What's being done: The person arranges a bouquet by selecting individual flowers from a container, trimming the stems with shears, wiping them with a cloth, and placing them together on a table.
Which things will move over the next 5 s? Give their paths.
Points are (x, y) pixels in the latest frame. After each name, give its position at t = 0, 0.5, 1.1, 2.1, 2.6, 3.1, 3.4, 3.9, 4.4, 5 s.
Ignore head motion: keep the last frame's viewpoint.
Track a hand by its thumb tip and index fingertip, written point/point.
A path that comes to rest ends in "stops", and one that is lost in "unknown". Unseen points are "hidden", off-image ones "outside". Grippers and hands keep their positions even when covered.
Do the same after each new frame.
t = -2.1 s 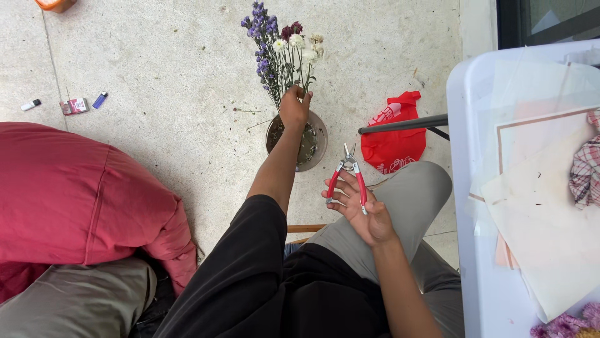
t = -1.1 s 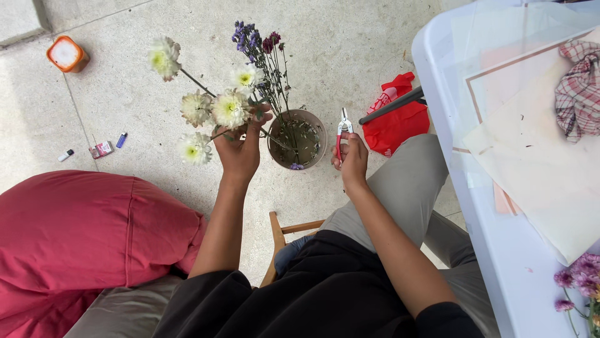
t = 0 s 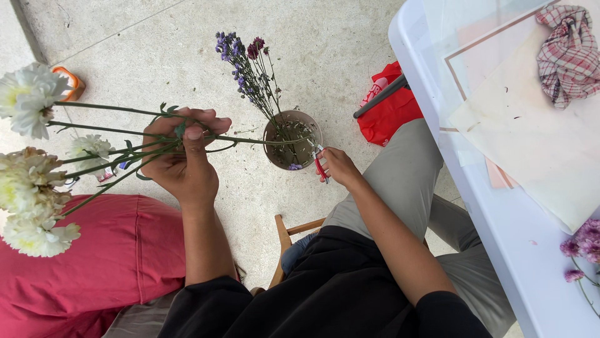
white chrysanthemum stem: (150, 146) (148, 145) (153, 137) (313, 122) (407, 68) (313, 58) (324, 61) outside outside (405, 37)
red-handled pruning shears: (319, 159) (319, 157) (318, 152) (511, 114) (512, 123) stops
red and white checkered cloth: (567, 56) (567, 56) (567, 56) (567, 56) (555, 50) (462, 234) (426, 243) (457, 221) (458, 219) (423, 236)
left hand: (194, 126)/(185, 115) (188, 128)/(181, 116) (193, 119)/(187, 110) (310, 105)/(294, 86) (422, 20)/(403, 21) outside outside (452, 174)/(459, 167) (466, 186)/(466, 179) (440, 152)/(429, 145)
right hand: (324, 153)/(316, 159) (323, 153)/(316, 159) (323, 155)/(324, 164) (489, 145)/(540, 109) (545, 91)/(599, 51) (503, 287)/(479, 210) (442, 265)/(435, 234) (465, 241)/(474, 206) (468, 221)/(469, 180) (442, 244)/(425, 221)

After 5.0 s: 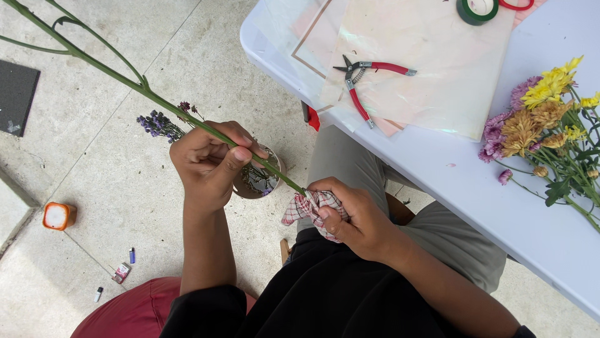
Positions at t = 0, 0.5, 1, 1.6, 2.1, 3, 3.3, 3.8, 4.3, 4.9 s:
white chrysanthemum stem: (145, 90) (174, 79) (150, 90) (132, 96) (146, 104) (97, 136) (137, 84) (357, 69) (565, 148) (571, 188)
red and white checkered cloth: (317, 210) (350, 179) (326, 220) (336, 214) (333, 220) (378, 186) (397, 38) (383, 33) stops
left hand: (247, 148)/(247, 144) (265, 150)/(262, 147) (257, 150)/(255, 148) (253, 159)/(254, 153) (265, 171)/(266, 165) (197, 160)/(197, 155) (277, 144)/(276, 140) (532, 181)/(544, 151) outside (564, 228)/outside
right hand: (326, 211)/(310, 198) (359, 169)/(339, 152) (327, 209)/(321, 218) (340, 210)/(332, 198) (333, 216)/(326, 210) (380, 169)/(370, 180) (401, 53)/(412, 8) (546, 211)/(529, 205) outside outside

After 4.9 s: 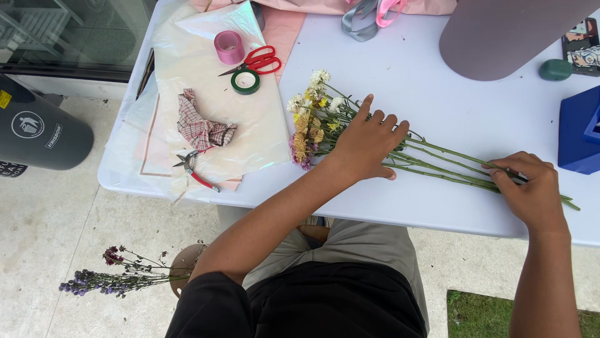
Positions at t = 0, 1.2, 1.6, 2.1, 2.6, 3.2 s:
white chrysanthemum stem: (412, 143) (416, 146) (402, 114) stops
left hand: (392, 178)/(403, 124) (391, 168)/(408, 129) (368, 182)/(374, 134) (222, 159)/(202, 139) (150, 176)/(148, 162) (181, 180)/(159, 165)
right hand: (497, 172)/(488, 165) (416, 177)/(423, 138) (405, 160)/(420, 111) (304, 151)/(301, 113) (187, 192)/(181, 155) (196, 181)/(192, 150)

